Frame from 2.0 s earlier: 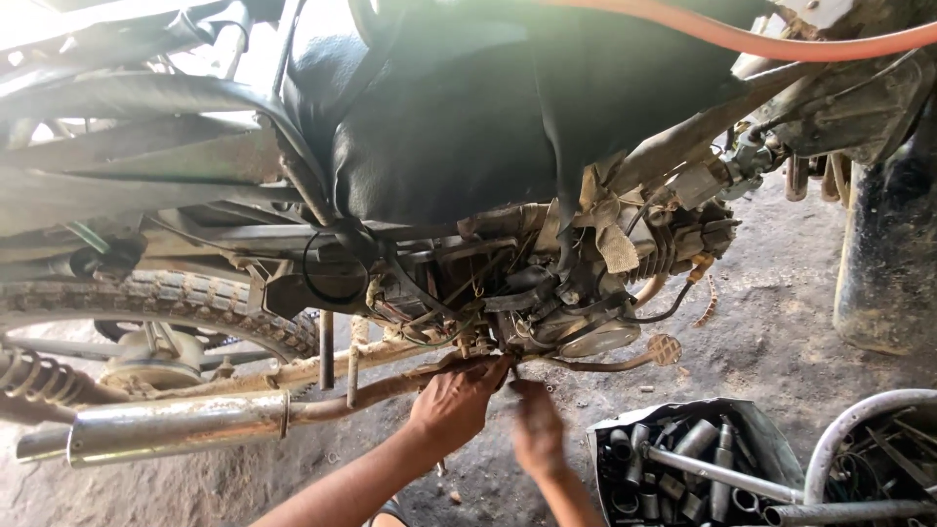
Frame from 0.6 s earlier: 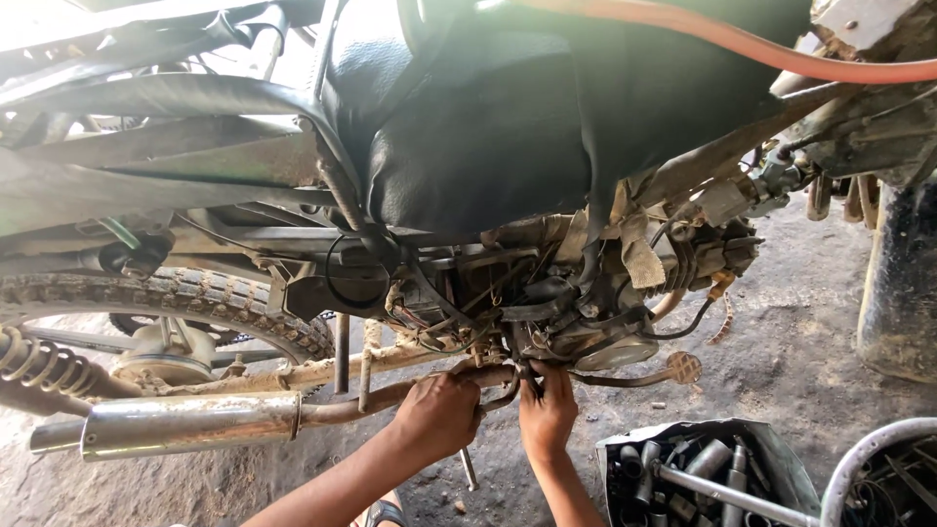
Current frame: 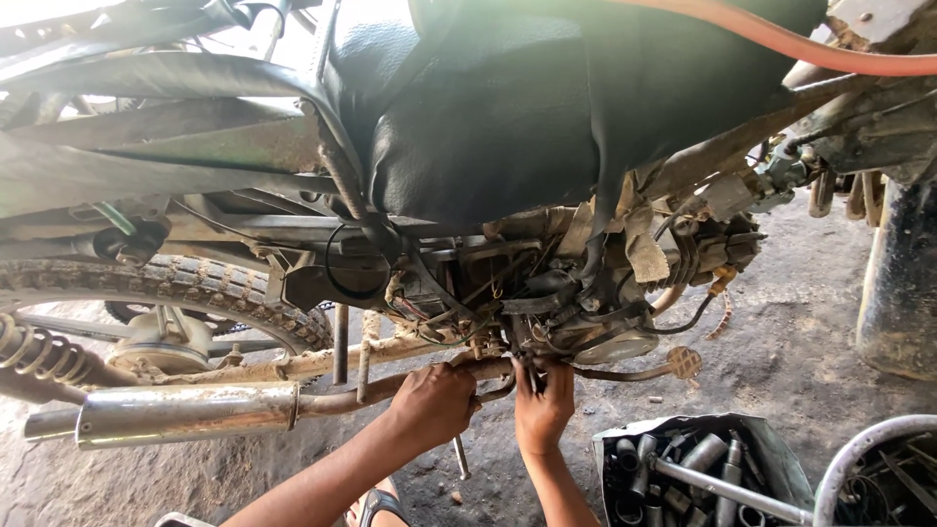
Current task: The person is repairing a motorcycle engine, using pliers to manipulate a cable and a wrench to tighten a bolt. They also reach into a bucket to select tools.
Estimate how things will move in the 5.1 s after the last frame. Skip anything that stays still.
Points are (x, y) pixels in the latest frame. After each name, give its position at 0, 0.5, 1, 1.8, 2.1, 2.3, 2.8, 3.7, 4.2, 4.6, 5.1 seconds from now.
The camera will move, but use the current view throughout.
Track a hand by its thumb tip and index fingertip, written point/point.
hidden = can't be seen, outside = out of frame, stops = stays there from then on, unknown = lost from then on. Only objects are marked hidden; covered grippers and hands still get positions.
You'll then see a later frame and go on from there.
silver combination wrench: hidden hidden hidden hidden hidden hidden hidden hidden hidden (517, 466) (528, 394)
left hand: (475, 405)/(462, 398) (476, 407)/(461, 404) (476, 407)/(461, 404) (478, 410)/(462, 405) (477, 409)/(462, 404) (476, 408)/(462, 404) (475, 407)/(460, 402) (475, 409)/(461, 405) (476, 403)/(464, 401) (484, 400)/(482, 391) (483, 404)/(475, 392)
right hand: (516, 362)/(537, 360) (518, 365)/(531, 357) (518, 360)/(532, 357) (521, 367)/(532, 357) (522, 366)/(531, 358) (514, 361)/(535, 356) (517, 364)/(532, 355) (520, 365)/(531, 355) (533, 400)/(542, 393) (514, 438)/(508, 444) (528, 407)/(517, 405)

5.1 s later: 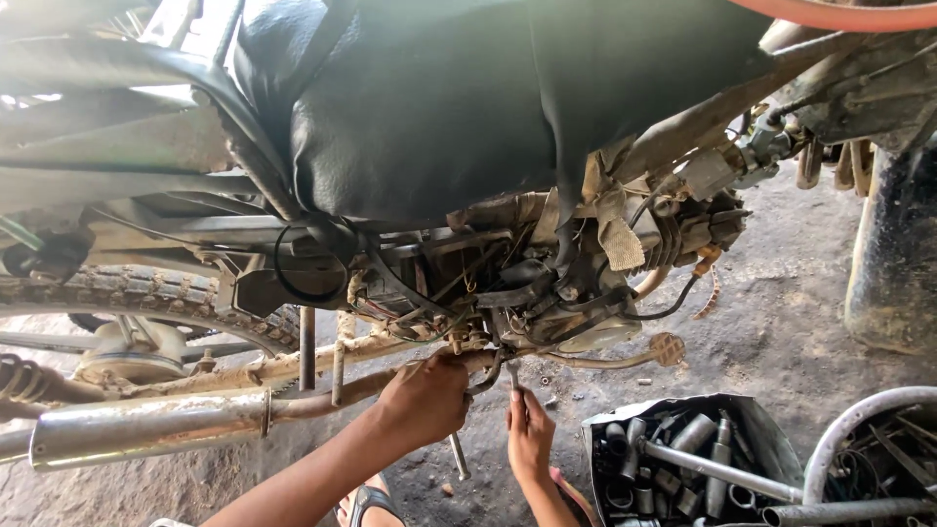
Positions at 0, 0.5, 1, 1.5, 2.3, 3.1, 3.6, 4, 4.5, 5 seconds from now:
bent metal kick-start lever: (483, 385) (483, 383) (483, 379) (485, 383) (488, 374) (491, 375) (497, 381) (494, 374) (488, 378) (500, 375)
left hand: (464, 399)/(456, 387) (462, 397)/(451, 394) (460, 397)/(451, 393) (464, 403)/(449, 402) (495, 372)/(480, 395) (480, 362)/(487, 369) (486, 357)/(491, 361) (466, 352)/(465, 385) (464, 349)/(454, 391) (514, 461)/(474, 430)
right hand: (515, 397)/(504, 395) (519, 386)/(516, 393) (517, 382)/(513, 386) (511, 377)/(513, 381) (512, 370)/(512, 386) (513, 369)/(520, 379) (515, 366)/(527, 381) (511, 365)/(513, 386) (498, 374)/(498, 390) (500, 368)/(507, 394)

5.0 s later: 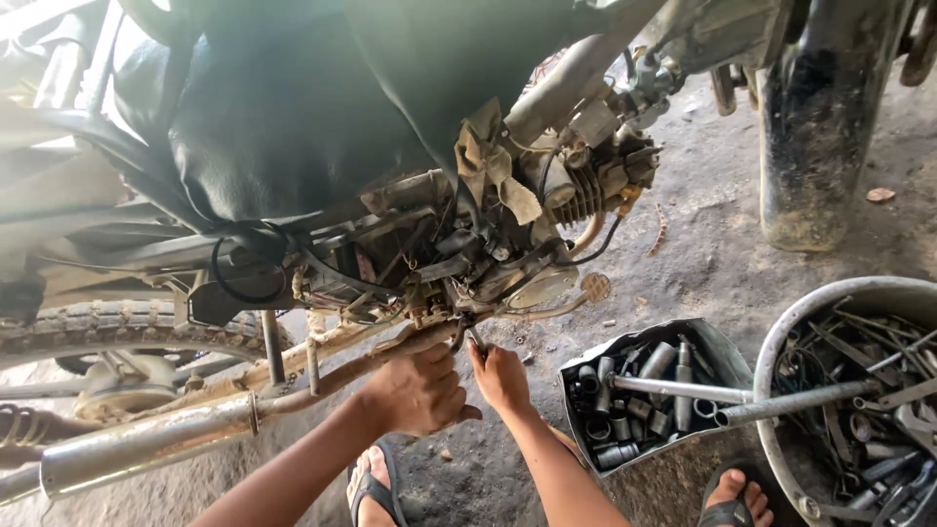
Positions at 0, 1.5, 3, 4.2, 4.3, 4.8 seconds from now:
left hand: (476, 421)/(436, 401) (419, 315)/(436, 331) (415, 323)/(432, 346) (406, 326)/(431, 340) (407, 328)/(430, 345) (437, 316)/(452, 324)
right hand: (470, 342)/(483, 365) (476, 344)/(484, 360) (472, 348)/(473, 354) (471, 345)/(474, 348) (472, 345)/(474, 345) (473, 345)/(478, 361)

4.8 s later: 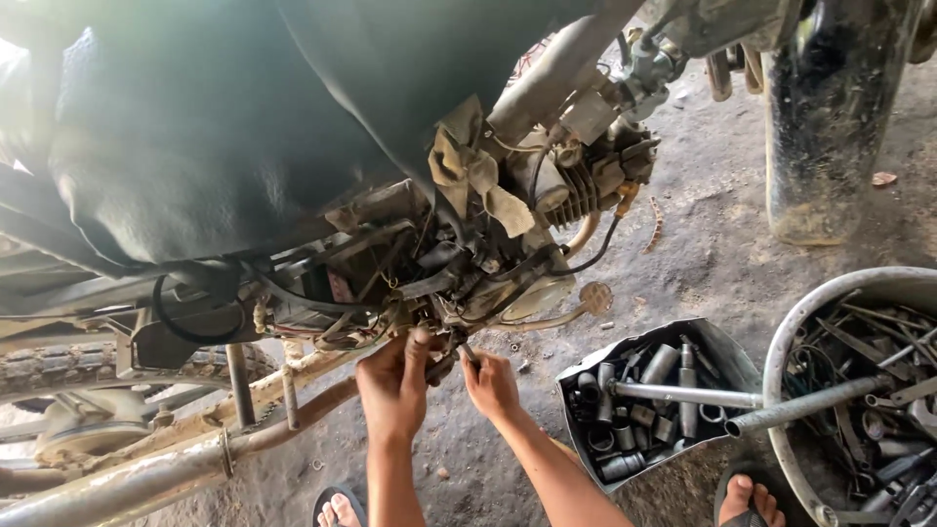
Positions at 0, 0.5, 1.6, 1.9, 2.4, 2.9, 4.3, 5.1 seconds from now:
bent metal kick-start lever: (441, 367) (442, 372) (450, 407) (442, 408) (435, 409) (443, 413) (426, 425) (417, 419)
silver combination wrench: (470, 354) (471, 355) (470, 441) stops
small metal washer: hidden hidden hidden hidden (512, 347) (478, 371) hidden hidden
left hand: (419, 333)/(436, 339) (420, 330)/(432, 350) (432, 354)/(441, 364) (441, 359)/(439, 380) (427, 355)/(432, 372) (426, 356)/(432, 366) (356, 355)/(377, 380) (349, 363)/(370, 393)
right hand: (463, 355)/(469, 372) (464, 355)/(465, 364) (499, 383)/(504, 380) (525, 362)/(531, 356) (509, 360)/(511, 358) (481, 374)/(480, 366) (465, 383)/(463, 376) (456, 372)/(456, 359)

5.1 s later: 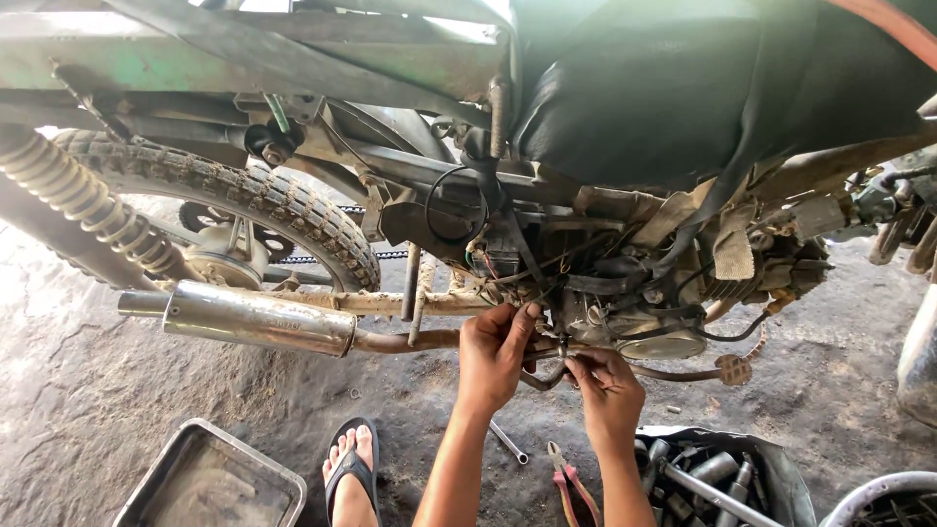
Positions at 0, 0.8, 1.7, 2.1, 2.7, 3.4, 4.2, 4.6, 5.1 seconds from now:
bent metal kick-start lever: (539, 384) (541, 383) (545, 379) (548, 375) (541, 369) (548, 365) (559, 371) (567, 376) (560, 349)
left hand: (533, 308)/(531, 340) (526, 305)/(524, 338) (534, 310)/(533, 343) (509, 299)/(515, 328) (466, 292)/(472, 322) (442, 336)/(475, 366) (485, 325)/(504, 348) (502, 331)/(519, 357) (497, 351)/(529, 346)
right hand: (571, 365)/(575, 354) (573, 359)/(584, 354) (581, 355)/(584, 344) (651, 360)/(610, 343) (604, 389)/(579, 373) (598, 377)/(589, 364) (597, 379)/(592, 360) (609, 377)/(603, 367) (635, 326)/(621, 315)

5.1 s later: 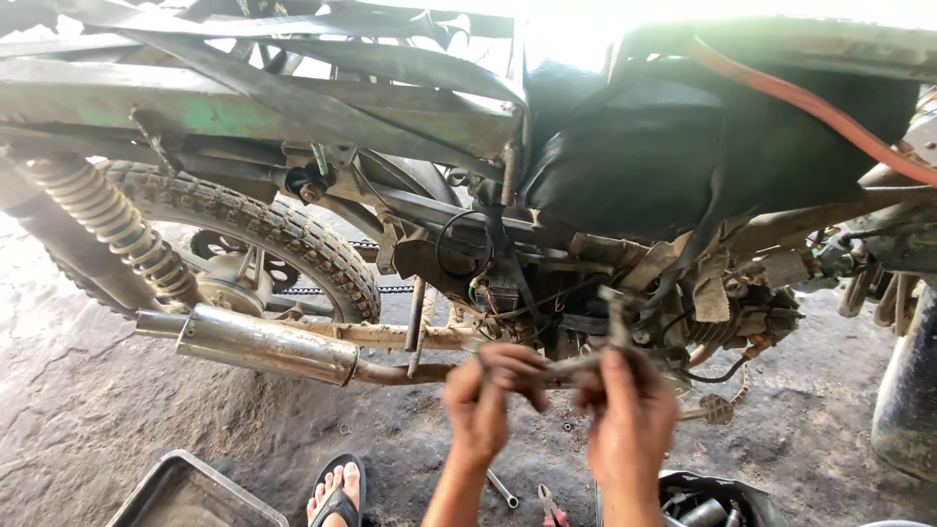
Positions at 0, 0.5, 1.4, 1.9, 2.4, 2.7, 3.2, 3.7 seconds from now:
bent metal kick-start lever: (553, 376) (408, 242) (441, 187) (453, 181) stops
left hand: (497, 373)/(525, 371) (346, 230)/(380, 229) (433, 172)/(436, 178) (457, 195)/(438, 161) (456, 263)/(458, 245) (413, 305)/(410, 290) (423, 303)/(421, 289) (430, 300)/(429, 288)
right hand: (621, 357)/(609, 347) (568, 379)/(555, 375) (600, 380)/(588, 376) (665, 384)/(654, 377) (612, 390)/(603, 389) (558, 404)/(555, 394) (569, 396)/(552, 381) (570, 396)/(560, 392)

